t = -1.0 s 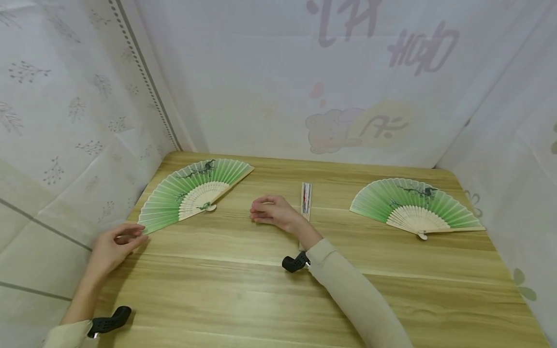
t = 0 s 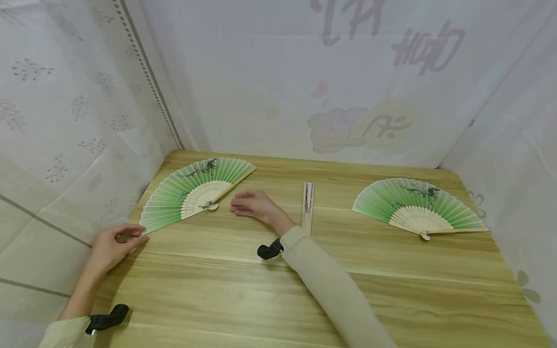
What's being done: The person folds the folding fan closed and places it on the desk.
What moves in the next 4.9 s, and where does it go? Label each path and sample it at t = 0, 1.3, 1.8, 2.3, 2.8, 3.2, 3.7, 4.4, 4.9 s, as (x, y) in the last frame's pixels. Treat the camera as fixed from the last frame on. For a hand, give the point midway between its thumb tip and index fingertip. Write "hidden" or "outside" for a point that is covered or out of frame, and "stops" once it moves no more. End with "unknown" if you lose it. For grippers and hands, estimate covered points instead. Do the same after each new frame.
green folding fan with tassel: (196, 188) (195, 188) (195, 188) (196, 188) (196, 188) (196, 188) (198, 188) (205, 173) (230, 164)
left hand: (134, 235) (130, 236) (129, 236) (130, 236) (130, 235) (131, 236) (131, 234) (135, 224) (151, 206)
right hand: (227, 199) (217, 194) (215, 193) (216, 193) (213, 193) (213, 194) (216, 194) (225, 187) (249, 183)

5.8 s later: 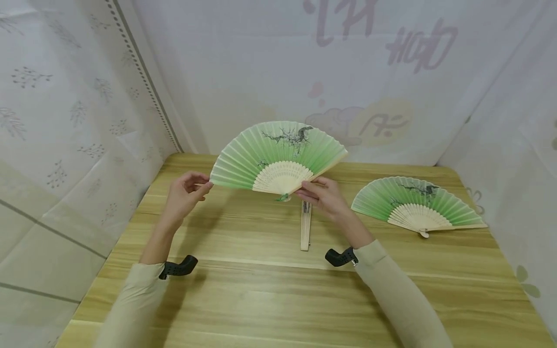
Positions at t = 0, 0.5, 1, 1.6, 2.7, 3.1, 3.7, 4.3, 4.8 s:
green folding fan with tassel: (280, 159) (305, 161) (316, 164) (315, 164) (312, 165) (311, 167) (309, 167) stops
left hand: (202, 182) (229, 177) (240, 176) (241, 176) (240, 170) (241, 169) (241, 166) (247, 161) (250, 158)
right hand: (296, 184) (320, 188) (327, 192) (330, 193) (324, 192) (321, 192) (319, 192) (317, 191) (314, 193)

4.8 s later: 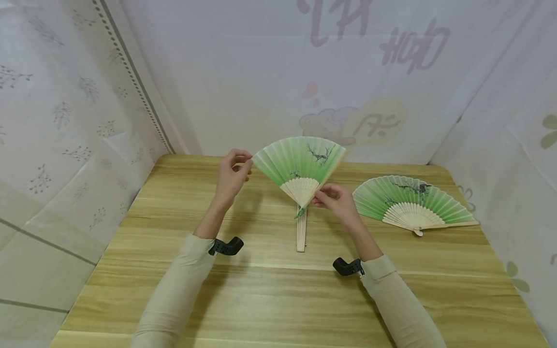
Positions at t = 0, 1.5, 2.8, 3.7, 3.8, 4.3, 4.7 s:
left hand: (244, 159) (255, 154) (266, 148) (270, 146) stops
right hand: (309, 193) (303, 197) (295, 198) (292, 198) stops

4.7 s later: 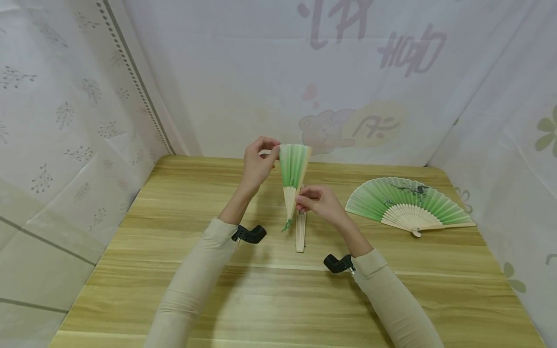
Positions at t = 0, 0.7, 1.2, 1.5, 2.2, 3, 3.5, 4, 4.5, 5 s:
left hand: (272, 145) (270, 145) (269, 145) (268, 147) (273, 153) (274, 154) (275, 153) (278, 153) (276, 153) (277, 157)

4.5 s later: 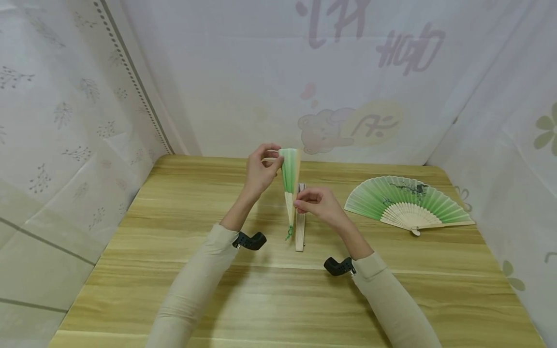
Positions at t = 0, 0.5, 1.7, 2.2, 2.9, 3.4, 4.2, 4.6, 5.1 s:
left hand: (275, 153) (276, 156) (277, 158) (280, 160) (281, 165) (285, 169) (284, 178) stops

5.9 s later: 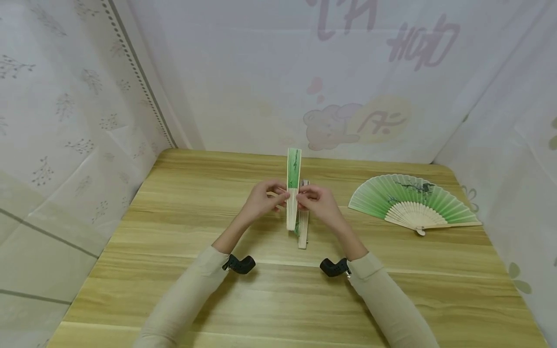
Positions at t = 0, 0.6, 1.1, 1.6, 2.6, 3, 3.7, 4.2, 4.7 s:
green folding fan with tassel: (293, 189) (276, 198) (268, 205) stops
left hand: (282, 193) (264, 201) (256, 208) (253, 210) (247, 204) (258, 206) (279, 202) (301, 200) (328, 203)
right hand: (289, 195) (271, 203) (264, 209) (260, 210) (264, 206) (279, 206) (312, 204) (340, 204) (361, 205)

